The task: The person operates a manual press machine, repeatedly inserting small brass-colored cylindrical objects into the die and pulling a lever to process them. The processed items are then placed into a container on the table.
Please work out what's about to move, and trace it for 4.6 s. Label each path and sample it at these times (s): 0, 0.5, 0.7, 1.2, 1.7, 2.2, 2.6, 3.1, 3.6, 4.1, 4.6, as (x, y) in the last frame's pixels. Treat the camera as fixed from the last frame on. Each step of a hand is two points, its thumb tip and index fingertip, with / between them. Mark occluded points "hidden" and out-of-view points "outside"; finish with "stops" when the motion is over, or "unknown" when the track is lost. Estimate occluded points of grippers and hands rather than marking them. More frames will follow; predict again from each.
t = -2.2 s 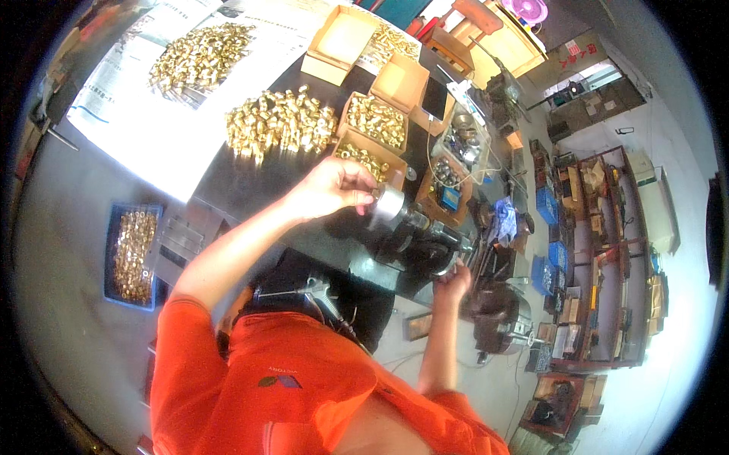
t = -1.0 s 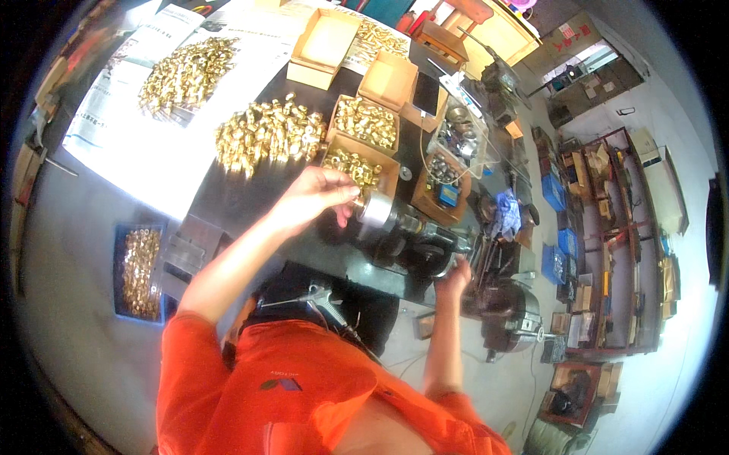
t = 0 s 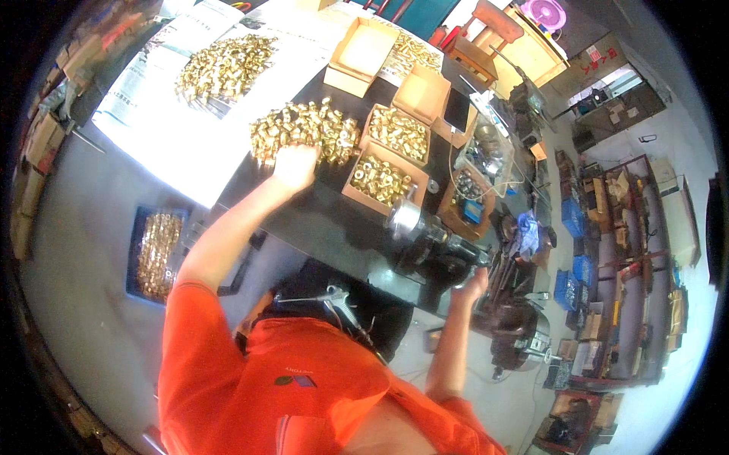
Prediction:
machine crank handle: (474, 275) (469, 279) (470, 281) (464, 288) (502, 264) (472, 278) (480, 263) (477, 272) (476, 270) (498, 277) (486, 253)
small brass fitting: hidden (313, 163) (341, 184) (396, 204) (394, 208) (395, 208) (390, 207) stops
left hand: (305, 165)/(310, 158) (306, 170)/(306, 162) (339, 189)/(338, 182) (392, 210)/(395, 207) (388, 208)/(389, 205) (393, 210)/(394, 207) (383, 214)/(383, 212) (389, 211)/(392, 200) (391, 201)/(376, 213) (392, 199)/(380, 218) (393, 189)/(381, 212)
right hand: (480, 263)/(477, 259) (477, 276)/(475, 274) (479, 279)/(475, 276) (481, 284)/(477, 279) (525, 253)/(519, 250) (479, 268)/(475, 265) (478, 251)/(476, 244) (478, 261)/(475, 256) (478, 254)/(474, 248) (523, 274)/(517, 271) (495, 241)/(491, 237)

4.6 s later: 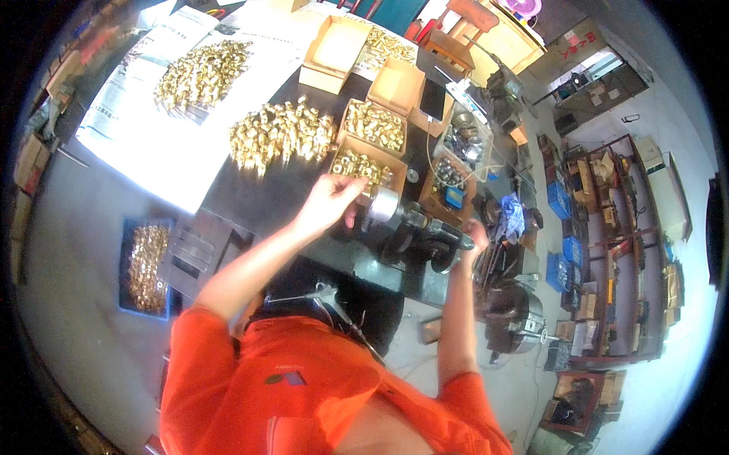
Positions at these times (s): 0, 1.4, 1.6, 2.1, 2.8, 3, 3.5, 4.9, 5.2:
machine crank handle: (469, 237) (458, 261) (458, 262) (460, 266) (460, 284) (483, 267) (468, 244) (464, 240) (481, 243)
small brass fitting: hidden hidden (313, 153) (332, 170) (369, 197) (368, 200) (368, 198) (362, 195) (359, 174)
left hand: (366, 180)/(358, 204) (298, 158)/(298, 154) (303, 155)/(303, 152) (325, 177)/(328, 171) (365, 204)/(370, 195) (362, 206)/(370, 196) (364, 201)/(368, 195) (359, 184)/(358, 188) (362, 173)/(360, 171)
right hand: (477, 224)/(473, 220) (465, 258)/(461, 256) (466, 259)/(461, 255) (466, 261)/(462, 258) (479, 272)/(473, 269) (498, 256)/(491, 255) (471, 232)/(465, 226) (471, 230)/(466, 226) (501, 234)/(497, 228)

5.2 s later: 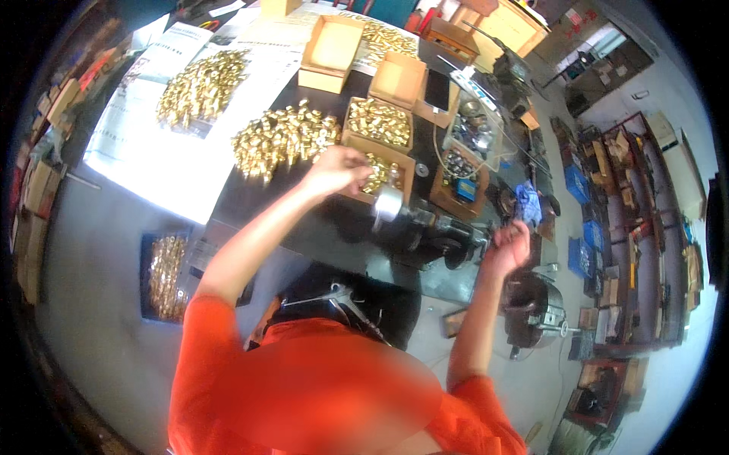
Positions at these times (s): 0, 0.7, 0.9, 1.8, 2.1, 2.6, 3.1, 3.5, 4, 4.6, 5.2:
machine crank handle: (499, 238) (478, 253) (476, 256) (476, 280) (504, 250) (475, 259) (486, 235) (499, 267) (493, 226) (469, 273) (470, 268)
small brass fitting: hidden hidden hidden (379, 198) (377, 199) (377, 199) (378, 198) (373, 199) (356, 171) hidden hidden
left hand: (372, 171)/(371, 170) (300, 163)/(292, 156) (297, 163)/(291, 159) (374, 201)/(377, 196) (373, 205)/(376, 198) (373, 205)/(376, 195) (377, 191)/(378, 194) (371, 190)/(374, 193) (358, 171)/(357, 172) (272, 179)/(267, 173) (279, 185)/(272, 181)
right hand: (519, 228)/(514, 222) (483, 244)/(478, 238) (482, 250)/(477, 244) (495, 269)/(488, 266) (523, 237)/(515, 233) (484, 248)/(478, 243) (489, 223)/(483, 219) (519, 259)/(512, 252) (505, 211)/(499, 207) (488, 266)/(481, 261) (483, 261)/(478, 256)

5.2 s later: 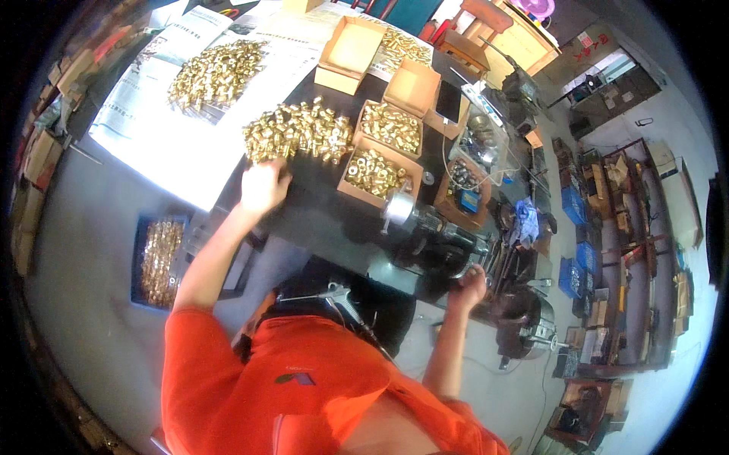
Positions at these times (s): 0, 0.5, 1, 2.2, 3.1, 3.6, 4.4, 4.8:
machine crank handle: (466, 276) (466, 278) (465, 278) (494, 236) (467, 283) (469, 270) (469, 295) (461, 281)
small brass fitting: (282, 168) (313, 204) (390, 199) (382, 201) (389, 199) (384, 200) (376, 204) (314, 245)
left hand: (287, 178)/(280, 174) (309, 199)/(303, 196) (383, 200)/(386, 197) (380, 196)/(371, 215) (388, 189)/(375, 216) (384, 195)/(373, 209) (368, 201)/(370, 210) (311, 249)/(322, 237)
right hand: (479, 271)/(475, 265) (481, 270)/(476, 266) (483, 274)/(478, 270) (508, 226)/(501, 221) (484, 275)/(478, 272) (478, 261)/(473, 259) (464, 302)/(466, 290) (346, 316)/(346, 314)

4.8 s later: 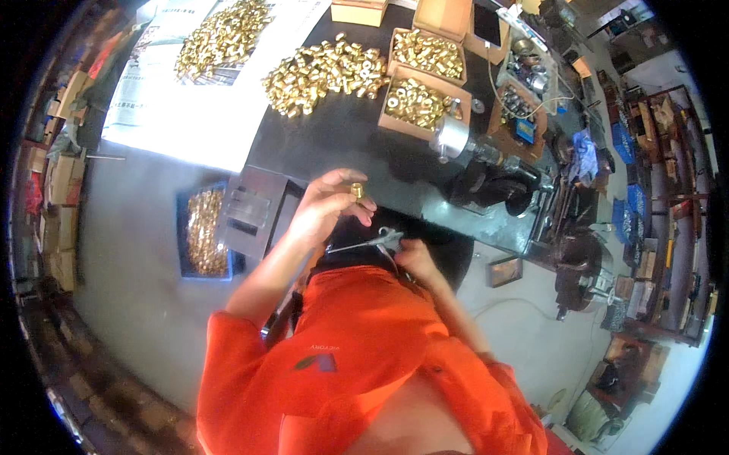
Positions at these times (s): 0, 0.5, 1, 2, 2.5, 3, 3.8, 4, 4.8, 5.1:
metal air blow gun: (388, 241) (441, 272) (433, 269) (437, 267) (426, 260) (403, 257) (396, 238) stops
machine crank handle: (518, 233) (518, 233) (518, 233) (518, 233) hidden hidden (530, 224) (539, 203) (559, 197) (550, 180)
small brass fitting: (357, 191) (360, 221) (363, 240) (351, 236) (360, 239) (342, 221) (440, 129) stops
left hand: (353, 196)/(364, 181) (357, 228)/(365, 216) (361, 243)/(364, 234) (347, 225)/(353, 241) (363, 249)/(352, 246) (347, 232)/(343, 219) (434, 124)/(437, 131) (432, 126)/(435, 134) (432, 136)/(432, 131) (438, 133)/(434, 134)
right hand: (401, 262)/(401, 260) (435, 295)/(429, 283) (426, 290)/(427, 288) (436, 293)/(442, 292) (432, 275)/(427, 258) (410, 270)/(410, 264) (538, 217)/(531, 215) (547, 196)/(537, 186) (581, 191)/(578, 190) (557, 163)/(548, 156)

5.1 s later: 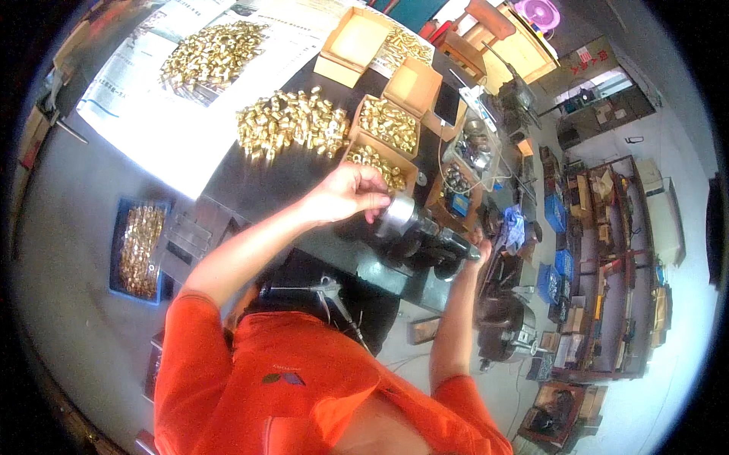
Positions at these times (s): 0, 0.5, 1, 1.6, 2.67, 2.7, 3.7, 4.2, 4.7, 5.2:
machine crank handle: (480, 250) (491, 252) (472, 251) (455, 284) (459, 275) (460, 275) (480, 244) (458, 276) (474, 240) (447, 279)
small brass fitting: (387, 202) (386, 201) (384, 200) (347, 166) hidden hidden hidden hidden hidden hidden
small brass fitting: hidden hidden hidden hidden (356, 201) (367, 199) (385, 201) (384, 202) (378, 197) hidden
left hand: (388, 202)/(384, 202) (388, 195)/(381, 200) (385, 188)/(378, 193) (340, 164)/(339, 160) (352, 201)/(362, 186) (359, 201)/(368, 187) (382, 209)/(387, 200) (379, 208)/(383, 199) (376, 194)/(377, 187) (363, 178)/(354, 183)
right hand: (487, 234)/(479, 228) (509, 244)/(503, 239) (475, 240)/(469, 236) (472, 276)/(467, 275) (466, 270)/(463, 267) (466, 271)/(463, 267) (495, 236)/(488, 227) (468, 268)/(464, 267) (478, 226)/(474, 224) (453, 268)/(448, 266)

